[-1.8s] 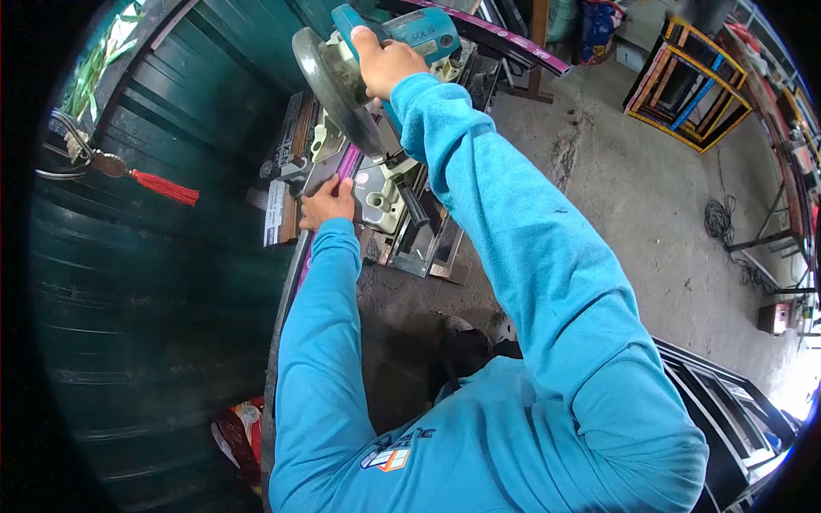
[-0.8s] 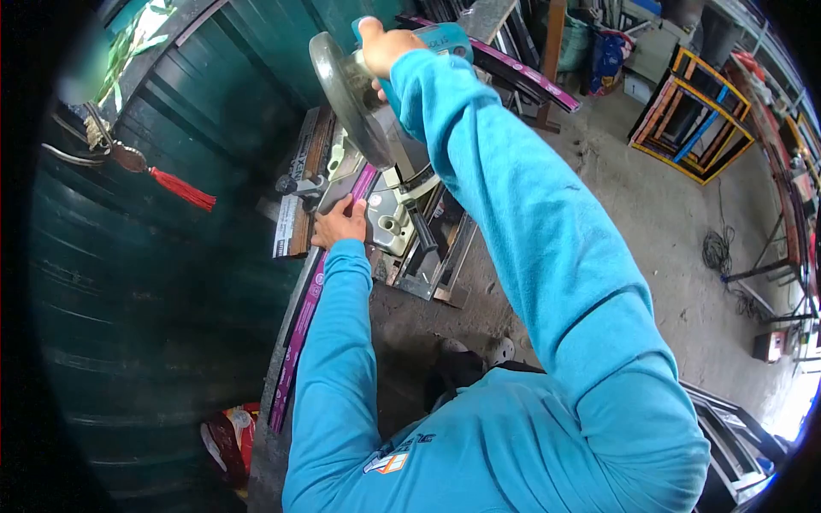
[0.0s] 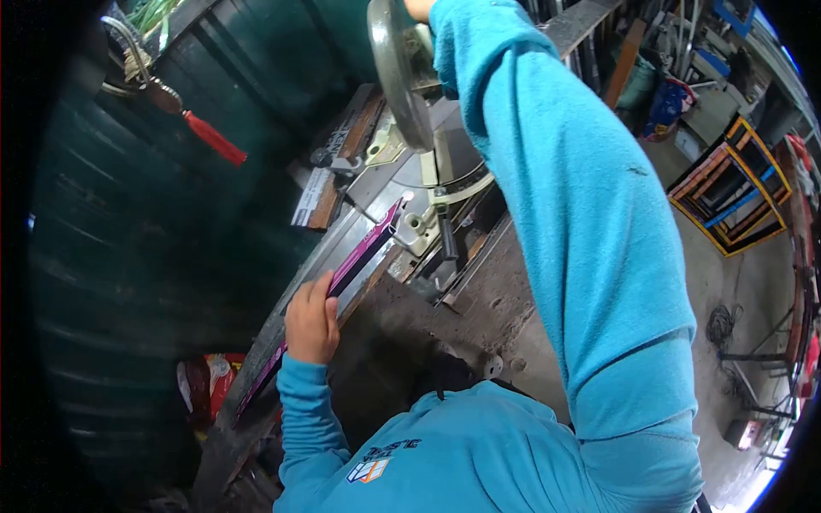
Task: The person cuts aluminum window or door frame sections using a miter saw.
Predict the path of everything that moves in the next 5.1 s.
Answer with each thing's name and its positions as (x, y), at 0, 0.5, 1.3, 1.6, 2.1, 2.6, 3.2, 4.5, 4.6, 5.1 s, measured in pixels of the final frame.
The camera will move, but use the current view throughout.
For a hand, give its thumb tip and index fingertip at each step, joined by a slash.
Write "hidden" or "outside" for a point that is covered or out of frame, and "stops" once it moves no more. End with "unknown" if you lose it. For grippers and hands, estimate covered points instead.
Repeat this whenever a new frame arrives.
teal miter saw head with blade guard: (417, 58) (418, 59) (427, 50) (421, 61) (420, 93) (421, 101) (422, 106) (415, 103) (415, 103) (418, 93)
black aluminum profile with magenta film: (333, 287) (310, 335) (316, 278) (323, 274) (325, 278) (329, 273) (327, 279) stops
left hand: (336, 295)/(329, 275) (301, 358)/(294, 331) (380, 212)/(365, 203) (386, 203)/(377, 189) stops
right hand: outside outside outside outside/(442, 22) (456, 24)/(460, 68) (456, 39)/(460, 86) (462, 55)/(460, 103) (457, 53)/(454, 101) (458, 54)/(455, 103) (455, 36)/(455, 86)

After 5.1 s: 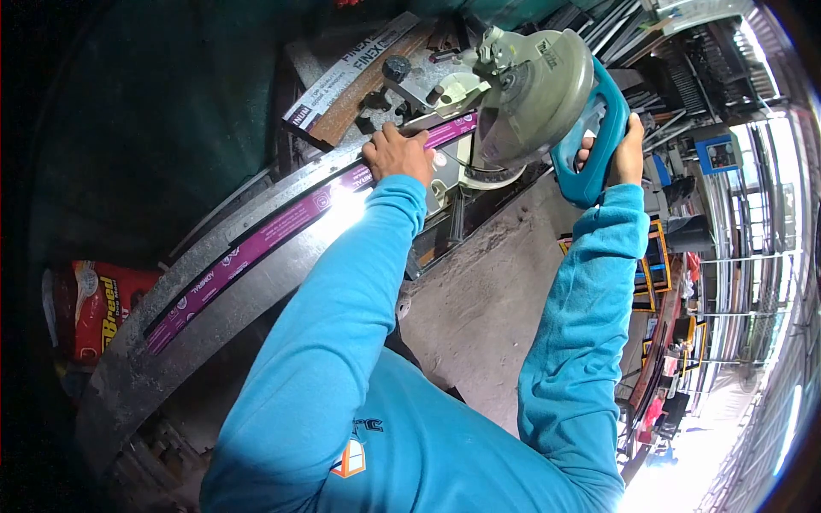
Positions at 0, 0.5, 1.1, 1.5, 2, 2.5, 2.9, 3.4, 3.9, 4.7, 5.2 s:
teal miter saw head with blade guard: (559, 105) (556, 109) (554, 111) (549, 115) (538, 120) (569, 109) (613, 82) (650, 90) (645, 84) (623, 69) (603, 62)
black aluminum profile with magenta film: (301, 214) (305, 211) (305, 213) (306, 212) (300, 212) (298, 243) (378, 230) (459, 256) (334, 412) (331, 193) (326, 198)
left hand: (431, 154)/(424, 135) (431, 153)/(425, 136) (430, 152)/(424, 136) (431, 153)/(425, 137) (423, 157)/(417, 138) (377, 214)/(378, 186) (358, 244)/(333, 250) (481, 301)/(415, 298) outside/(243, 482) (231, 265)/(202, 285) (422, 166)/(419, 147)
right hand: (635, 116)/(592, 131) (631, 120)/(590, 135) (628, 126)/(585, 139) (620, 134)/(577, 144) (595, 157)/(558, 154) (620, 108)/(632, 116) (671, 56)/(683, 45) (693, 67)/(701, 57) (690, 56)/(694, 46) (675, 44)/(680, 34) (662, 27)/(650, 32)

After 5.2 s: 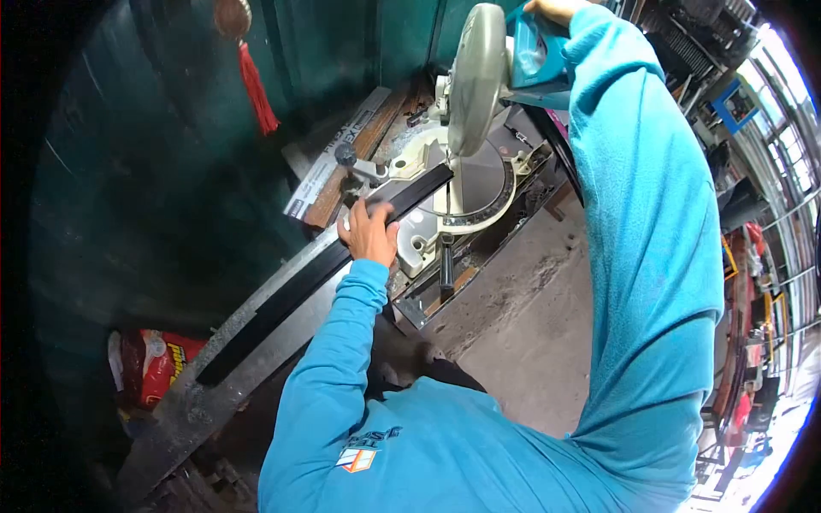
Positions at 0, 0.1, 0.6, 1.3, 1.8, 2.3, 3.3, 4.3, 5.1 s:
teal miter saw head with blade guard: (505, 67) (506, 75) (499, 116) (489, 133) (488, 137) (485, 141) (484, 146) (502, 88) (515, 53)
black aluminum profile with magenta film: (321, 269) (320, 271) (319, 275) (317, 281) (317, 281) (316, 281) (315, 283) (312, 306) (405, 295)
left hand: (396, 227)/(389, 212) (394, 226)/(385, 209) (401, 214)/(392, 201) (397, 212)/(392, 201) (398, 213)/(392, 203) (398, 213)/(392, 203) (397, 213)/(392, 204) (391, 259)/(386, 239) (386, 345)/(368, 322)
right hand: outside/(540, 7) outside/(535, 24) (548, 62)/(523, 96) (548, 101)/(518, 130) (546, 110)/(518, 138) (545, 118)/(515, 144) (543, 135)/(514, 158) (529, 21)/(552, 29) (498, 224)/(483, 214)

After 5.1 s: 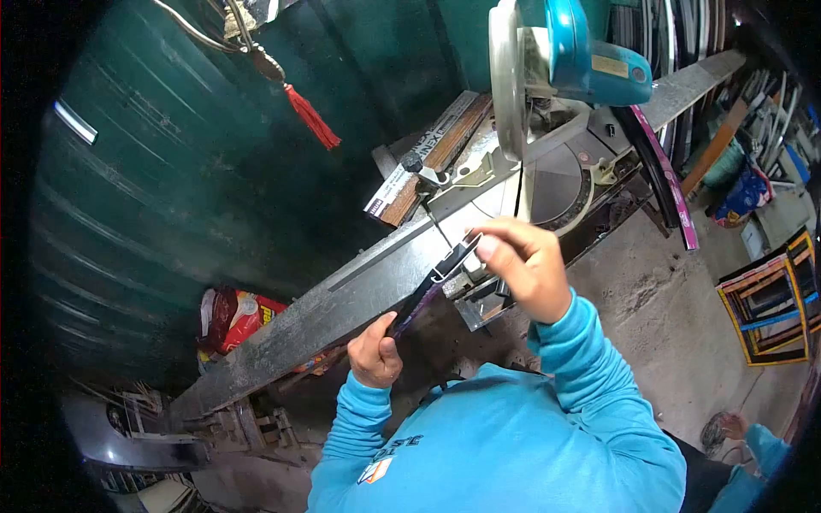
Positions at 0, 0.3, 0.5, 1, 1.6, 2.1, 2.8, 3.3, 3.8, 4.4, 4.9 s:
black aluminum profile with magenta film: (421, 298) (426, 293) (417, 296) (337, 305) (727, 187) (663, 118) (670, 147) stops
black aluminum profile with magenta film: (648, 160) (648, 160) (648, 160) (648, 160) (648, 160) (648, 160) (650, 146) (616, 216) (634, 275) (487, 265) (427, 279)
left hand: (390, 336)/(390, 315) (397, 334)/(398, 311) (386, 333)/(394, 311) (290, 321)/(331, 286) (551, 323)/(554, 311) (544, 315)/(535, 302) (590, 312)/(582, 297) (584, 334)/(577, 316) (563, 351)/(576, 326) (515, 373)/(531, 328) (435, 300)/(436, 288)
right hand: (482, 244)/(475, 233) (469, 262)/(471, 247) (470, 271)/(475, 258) (495, 376)/(515, 348) (689, 321)/(709, 312) (679, 178)/(685, 178) (662, 204)/(662, 183) (638, 221)/(645, 189) (521, 394)/(574, 351) (513, 373)/(530, 353) (519, 356)/(534, 339)

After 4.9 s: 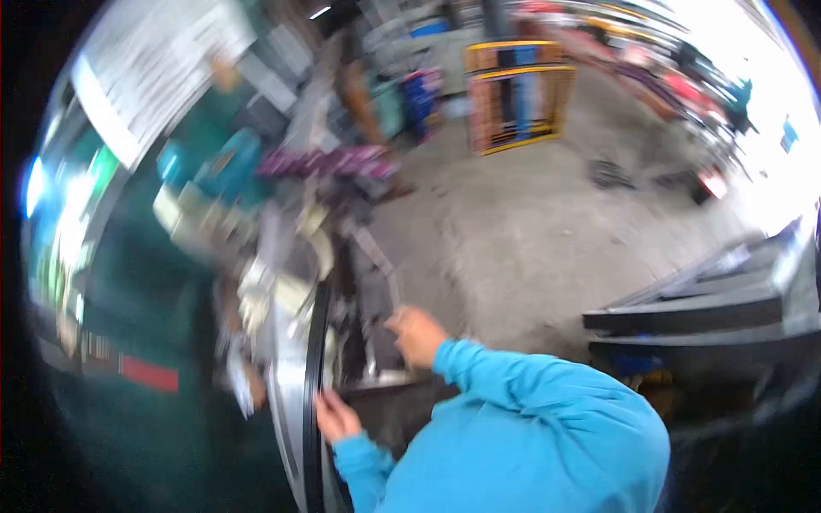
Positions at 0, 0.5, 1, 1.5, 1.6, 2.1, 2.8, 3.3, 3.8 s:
teal miter saw head with blade guard: (205, 192) (205, 192) (205, 192) (203, 199) (209, 197) (236, 230) (254, 244) stops
black aluminum profile with magenta film: (314, 391) (296, 405) (292, 409) (291, 404) (292, 403) (288, 406) (279, 393) stops
left hand: (329, 391)/(323, 387) (280, 385)/(292, 374) (287, 346)/(274, 343) (280, 339)/(271, 339) stops
right hand: (401, 341)/(389, 323) (427, 347)/(418, 332) (316, 281)/(305, 266) (140, 132)/(141, 126) (147, 136)/(150, 129) (197, 185)/(211, 211) (231, 216)/(262, 243) (236, 220)/(264, 246) (241, 226)/(270, 244)

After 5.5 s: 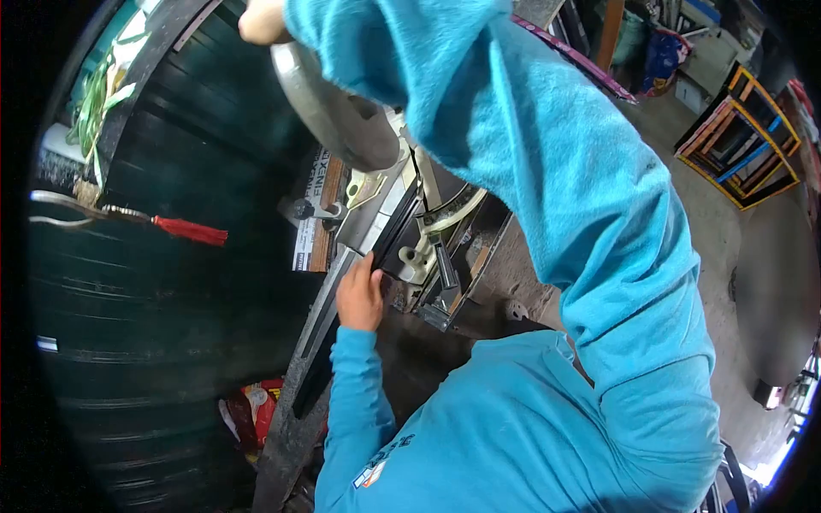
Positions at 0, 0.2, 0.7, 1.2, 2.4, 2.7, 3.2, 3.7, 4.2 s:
teal miter saw head with blade guard: (331, 103) (342, 116) (341, 110) (339, 105) (330, 99) (331, 98) (327, 97) (326, 80) (325, 66)
black aluminum profile with magenta film: (349, 301) (360, 289) (366, 305) (357, 302) (354, 312) (355, 311) (202, 462) (292, 348) (348, 286)
left hand: (372, 280)/(365, 261) (355, 318)/(344, 294) (355, 345)/(340, 317) (336, 348)/(325, 317) (320, 355)/(319, 322) (319, 353)/(322, 325) (207, 463)/(191, 430) unknown
right hand: outside outside (256, 14)/outside (259, 14)/outside (274, 9)/outside (272, 10)/outside (265, 9)/outside unknown

